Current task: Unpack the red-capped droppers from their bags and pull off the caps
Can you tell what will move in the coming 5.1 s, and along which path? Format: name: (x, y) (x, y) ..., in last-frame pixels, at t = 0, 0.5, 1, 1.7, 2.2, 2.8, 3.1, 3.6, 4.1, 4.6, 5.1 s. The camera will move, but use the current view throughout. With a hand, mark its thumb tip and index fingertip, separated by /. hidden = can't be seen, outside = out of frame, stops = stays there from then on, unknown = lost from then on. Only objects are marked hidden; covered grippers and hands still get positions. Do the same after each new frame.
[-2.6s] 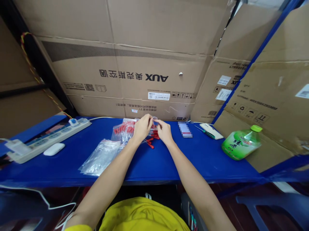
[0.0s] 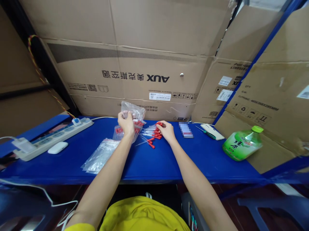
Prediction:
clear zip bag: (133, 112) (146, 114) (151, 112) (149, 126) (147, 128) (148, 134) (149, 135) (149, 133) (148, 132) (148, 131) (149, 128)
left hand: (131, 112)/(127, 112) (145, 115)/(140, 115) (149, 116)/(144, 115) (150, 114)/(149, 113) (151, 116)/(150, 115) (156, 121)/(155, 123) (156, 121)/(155, 124) (156, 121)/(155, 123) (154, 119)/(154, 122) (155, 119)/(154, 121) (152, 116)/(150, 120)
right hand: (157, 125)/(157, 124) (159, 121)/(160, 121) (159, 121)/(161, 117) (158, 121)/(159, 117) (157, 122)/(155, 119) (154, 123)/(155, 125) (154, 123)/(155, 126) (155, 123)/(156, 126) (156, 122)/(156, 124) (156, 122)/(156, 123) (158, 120)/(159, 122)

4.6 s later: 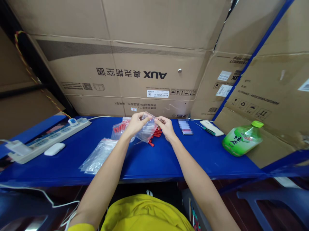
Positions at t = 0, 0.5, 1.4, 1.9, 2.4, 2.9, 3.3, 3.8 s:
clear zip bag: (146, 129) (146, 126) (122, 135) (100, 154) stops
clear zip bag: (118, 130) (118, 130) (118, 130) (118, 130) (122, 129) (141, 122) (159, 115) (149, 122)
bunch of red-capped droppers: hidden hidden hidden (119, 129) (120, 128) (144, 117) (159, 116) (151, 121)
left hand: (153, 117)/(152, 119) (150, 114)/(149, 118) (121, 116)/(120, 119) (106, 131)/(100, 126) (125, 122)/(122, 123) (144, 112)/(145, 113) (150, 112)/(149, 117) (150, 119)/(148, 123)

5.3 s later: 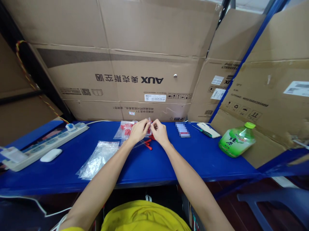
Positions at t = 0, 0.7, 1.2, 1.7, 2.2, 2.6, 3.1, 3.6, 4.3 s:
clear zip bag: (149, 126) (150, 126) (152, 125) (151, 123) (145, 118) (145, 120) (144, 120) (145, 121) (145, 122)
bunch of red-capped droppers: (149, 129) (150, 129) (152, 128) (154, 123) (149, 121) (150, 122) (152, 122) stops
left hand: (150, 123)/(148, 128) (150, 124)/(149, 128) (151, 122)/(150, 126) (145, 118)/(143, 119) (144, 117)/(142, 115) (144, 117)/(142, 116) (145, 119)/(142, 118) stops
right hand: (151, 124)/(153, 128) (151, 124)/(153, 128) (155, 124)/(156, 125) (158, 123)/(155, 117) (155, 125)/(155, 118) (153, 126)/(153, 118) stops

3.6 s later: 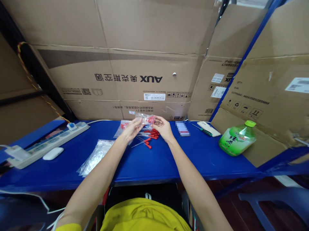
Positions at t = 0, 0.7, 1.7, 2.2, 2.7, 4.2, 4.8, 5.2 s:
clear zip bag: (144, 120) (145, 121) (143, 123) (142, 123) (140, 122) (144, 123) (137, 119) (133, 117)
bunch of red-capped droppers: (151, 120) (153, 121) (151, 123) (151, 124) (155, 122) (153, 133) hidden hidden
left hand: (143, 120)/(140, 119) (145, 120)/(142, 118) (138, 116)/(138, 120) (135, 115)/(135, 123) (132, 113)/(131, 122) (138, 118)/(136, 120) (130, 116)/(130, 119) (125, 114)/(124, 117)
right hand: (151, 126)/(153, 117) (151, 126)/(152, 118) (150, 127)/(152, 123) (149, 125)/(151, 123) (155, 123)/(157, 121) (152, 126)/(150, 126) (157, 121)/(155, 123) (159, 125)/(158, 127)

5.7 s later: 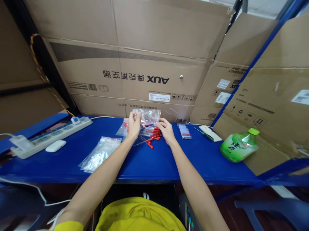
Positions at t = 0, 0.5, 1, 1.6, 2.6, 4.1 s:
clear zip bag: (147, 116) (150, 123) (147, 130) (148, 136) (148, 135) (146, 129)
left hand: (141, 112)/(139, 115) (141, 116)/(136, 112) (150, 118)/(149, 121) (155, 125)/(153, 127) (153, 122)/(153, 124) (151, 120)/(148, 124)
right hand: (156, 123)/(157, 120) (159, 123)/(159, 120) (158, 126)/(157, 121) (155, 125)/(155, 128) (154, 126)/(155, 128) (157, 123)/(159, 127)

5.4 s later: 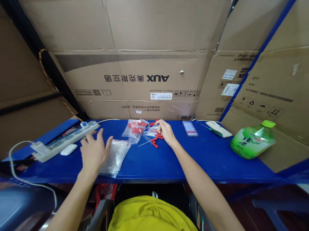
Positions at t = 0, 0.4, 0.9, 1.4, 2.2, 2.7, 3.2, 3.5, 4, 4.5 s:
clear zip bag: (114, 157) (116, 150) (113, 141) (104, 148) stops
clear zip bag of red-capped droppers: (136, 131) (136, 131) (136, 131) (135, 132) (143, 132) (144, 131) (136, 126) (133, 127) (136, 125) (148, 129)
left hand: (114, 138)/(105, 130) (123, 153)/(118, 142) (122, 138)/(109, 129) (139, 127)/(140, 125) (151, 122)/(150, 120) (149, 123)/(149, 128) (140, 115)/(143, 122) (136, 113)/(140, 121) (139, 114)/(142, 122) (154, 124)/(153, 128)
right hand: (161, 120)/(155, 125) (158, 122)/(154, 127) (155, 125)/(152, 128) (157, 124)/(154, 126) (157, 124)/(156, 126) (152, 128)/(152, 130) (154, 140)/(150, 140) (152, 141)/(152, 139) (154, 135)/(153, 133) (153, 127)/(155, 128)

